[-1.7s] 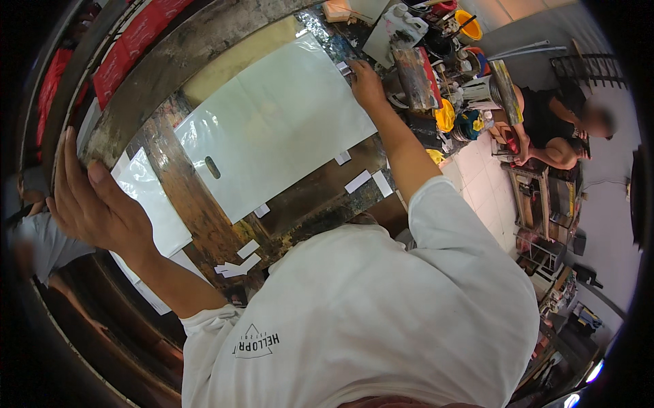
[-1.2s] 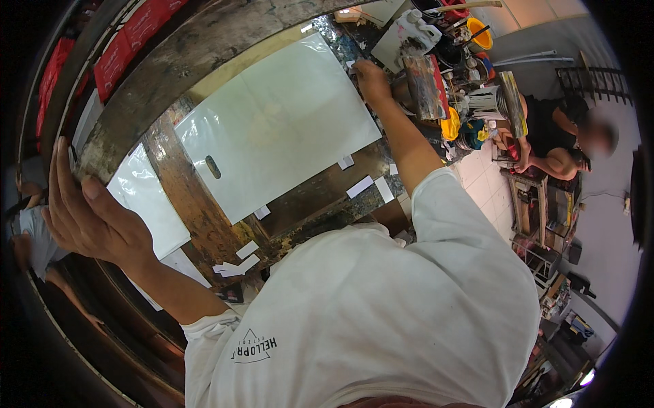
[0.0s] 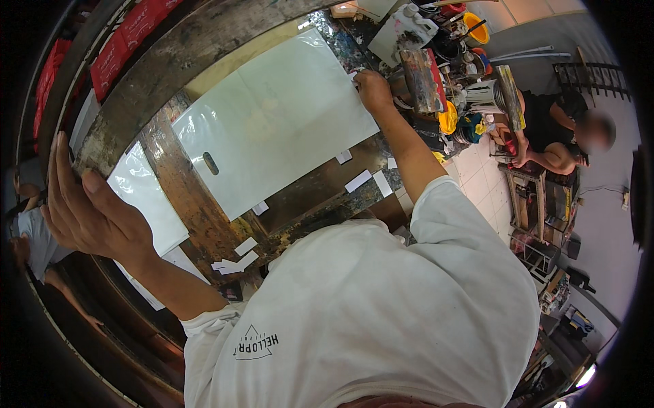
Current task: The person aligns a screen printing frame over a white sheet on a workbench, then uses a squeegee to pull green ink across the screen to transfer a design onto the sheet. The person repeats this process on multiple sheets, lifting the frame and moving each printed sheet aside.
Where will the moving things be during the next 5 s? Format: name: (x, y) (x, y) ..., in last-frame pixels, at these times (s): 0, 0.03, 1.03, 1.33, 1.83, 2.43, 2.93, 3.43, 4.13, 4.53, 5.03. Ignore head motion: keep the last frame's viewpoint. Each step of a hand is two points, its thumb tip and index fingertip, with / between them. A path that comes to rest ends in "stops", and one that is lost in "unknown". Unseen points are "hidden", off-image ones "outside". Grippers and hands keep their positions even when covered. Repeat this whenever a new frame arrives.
green mesh screen printing frame: (199, 56) (199, 56) (194, 55) (192, 56) (198, 60) (239, 49) (267, 109) stops
left hand: (81, 175)/(66, 132) (81, 176)/(66, 132) (84, 173)/(65, 130) (86, 175)/(67, 134) (94, 166)/(75, 132) (146, 161)/(103, 137) (268, 218)/(247, 208) (283, 210)/(270, 202) (286, 212)/(275, 200) (290, 212)/(276, 198) (299, 211)/(286, 200)
right hand: (361, 82)/(356, 80) (361, 83)/(356, 80) (363, 80)/(356, 78) (362, 80)/(357, 78) (364, 78)/(354, 73) (357, 76)/(352, 60) (338, 222)/(332, 213) (339, 178)/(331, 167) (265, 141)/(261, 111) (266, 142)/(262, 111) (326, 175)/(312, 152)

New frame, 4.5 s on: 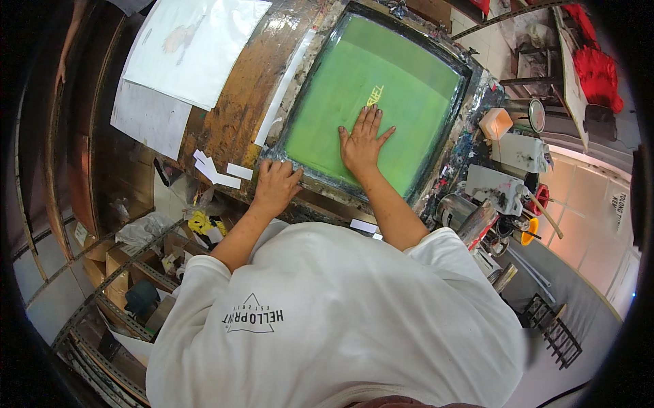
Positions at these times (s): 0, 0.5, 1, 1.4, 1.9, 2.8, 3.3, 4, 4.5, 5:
small black squeegee: (430, 251) (430, 251) (430, 251) (430, 251) (430, 251) (430, 251) (430, 251) (430, 251) (435, 240) (433, 238)
left hand: (298, 190)/(302, 170) (307, 198)/(309, 182) (294, 222)/(285, 219) (279, 229)/(272, 231) (268, 236)/(261, 243) (267, 235)/(261, 241) (262, 224)/(253, 233) (297, 193)/(285, 194) (297, 195)/(287, 190) (296, 201)/(288, 194)
right hand: (341, 128)/(367, 108) (351, 199)/(362, 175) (352, 200)/(350, 185) (348, 199)/(346, 185) (346, 199)/(345, 185) (346, 200)/(345, 186) (339, 199)/(340, 183) (400, 239)/(418, 233) (420, 247)/(433, 238) (429, 251)/(437, 238)

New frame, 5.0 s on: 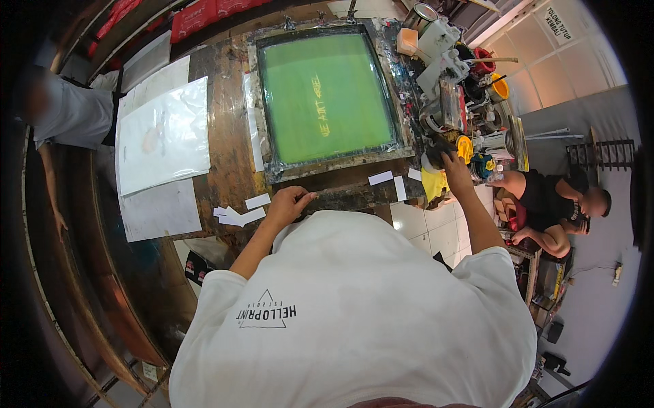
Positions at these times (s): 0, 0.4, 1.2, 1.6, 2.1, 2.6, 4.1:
small black squeegee: (439, 152) (378, 150) (326, 157) stops
black ink cup with stick: (475, 88) (475, 88) (475, 88) (475, 88) (475, 88) (469, 85) (321, 16)
left hand: (314, 195)/(306, 197) (315, 192)/(306, 188) (311, 177)/(310, 156) (309, 178)/(307, 158) (300, 183)/(298, 163) (301, 183)/(299, 163) (319, 183)/(319, 165)
right hand: (448, 167)/(444, 153) (394, 172)/(388, 157) (338, 172)/(336, 156) (467, 147)/(479, 140) (472, 88)/(477, 78) (452, 100)/(471, 74) (337, 33)/(318, 4)

